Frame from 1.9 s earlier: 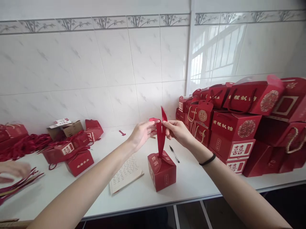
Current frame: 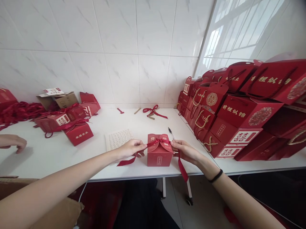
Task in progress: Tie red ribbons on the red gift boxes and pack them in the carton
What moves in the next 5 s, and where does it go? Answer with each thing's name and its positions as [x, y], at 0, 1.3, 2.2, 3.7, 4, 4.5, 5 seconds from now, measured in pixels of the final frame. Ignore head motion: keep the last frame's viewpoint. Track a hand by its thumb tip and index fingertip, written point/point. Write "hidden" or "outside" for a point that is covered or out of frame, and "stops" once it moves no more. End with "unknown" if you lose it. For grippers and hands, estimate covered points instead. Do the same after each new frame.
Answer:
small red gift box: [159, 151] [160, 159] [159, 160] [158, 164] stops
red satin ribbon: [158, 142] [159, 150] [156, 145] [155, 146] [157, 146] [158, 148] [157, 148]
left hand: [150, 144]/[143, 150] [153, 149]/[142, 156] [149, 149]/[150, 150] [154, 150]/[155, 151] [157, 146]/[158, 153] [156, 144]/[158, 154] [155, 142]/[162, 146]
right hand: [170, 142]/[173, 149] [173, 148]/[175, 154] [160, 144]/[155, 145] [159, 146]/[160, 145] [161, 146]/[159, 146] [161, 145]/[161, 147] [162, 150]/[161, 150]

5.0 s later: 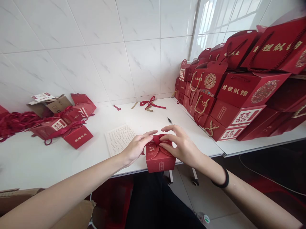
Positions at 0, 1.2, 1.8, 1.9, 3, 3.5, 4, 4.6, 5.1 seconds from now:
red satin ribbon: [157, 141] [160, 143] [156, 144] [156, 144] [156, 142] [163, 144] stops
left hand: [154, 135]/[162, 138] [152, 145]/[151, 149] [148, 147]/[146, 150] [147, 148]/[145, 151] [148, 146]/[154, 145] [149, 148]/[163, 145] [149, 148]/[163, 143] [152, 150]/[165, 145] [150, 149]/[165, 145]
right hand: [163, 142]/[161, 142] [167, 138]/[177, 151] [163, 144]/[171, 150] [164, 145]/[171, 150] [156, 137]/[157, 140] [168, 140]/[172, 144] [173, 142]/[178, 146] [156, 123]/[158, 127] [150, 130]/[158, 133]

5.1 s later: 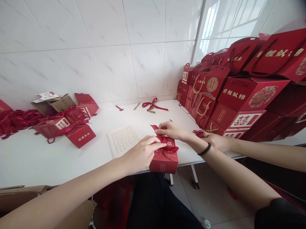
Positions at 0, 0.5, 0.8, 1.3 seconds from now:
left hand: [154, 150]/[169, 146] [154, 149]/[167, 146] [157, 144]/[153, 144] [157, 143]/[150, 150]
right hand: [154, 131]/[161, 134] [157, 126]/[160, 129] [171, 135]/[180, 146] [173, 145]/[180, 154]

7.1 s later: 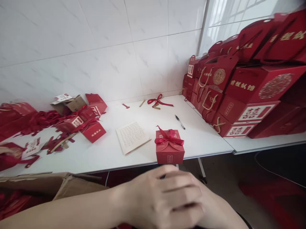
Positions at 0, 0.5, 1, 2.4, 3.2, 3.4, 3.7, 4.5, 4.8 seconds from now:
small red gift box: [170, 149] [170, 149] [162, 146] stops
red satin ribbon: [169, 139] [169, 139] [162, 134] [162, 138] [162, 140] [163, 140] [163, 139] [161, 136] [160, 136]
left hand: [189, 221]/[202, 214] [158, 152]/[162, 144] [155, 150]/[157, 137] [153, 148]/[160, 136] [154, 148]/[165, 139] [161, 155]/[166, 139] [159, 151]/[167, 138] [149, 129]/[148, 130] [152, 126]/[148, 136]
right hand: [165, 193]/[161, 195] [180, 147]/[177, 141] [176, 152]/[175, 139] [179, 148]/[176, 149] [177, 161]/[174, 165] [177, 160]/[173, 162] [178, 160]/[174, 161] [167, 121]/[179, 130] [166, 127]/[175, 136]

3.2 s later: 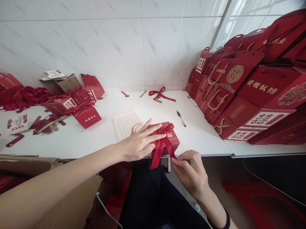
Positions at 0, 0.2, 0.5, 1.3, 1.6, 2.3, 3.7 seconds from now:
small red gift box: [164, 141] [165, 141] [165, 141] [165, 140] [163, 140] [165, 143] [177, 145]
red satin ribbon: [163, 135] [163, 136] [164, 134] [163, 131] [162, 131] [164, 134] [177, 147]
left hand: [153, 143]/[166, 135] [159, 151]/[166, 135] [158, 147]/[168, 134] [151, 121]/[148, 123] [154, 119]/[148, 129] [152, 129]/[150, 134] [169, 168]/[175, 169]
right hand: [176, 159]/[173, 163] [176, 159]/[173, 160] [177, 158]/[173, 159] [171, 116]/[182, 127] [169, 122]/[177, 133] [174, 126]/[178, 137] [172, 157]/[205, 133]

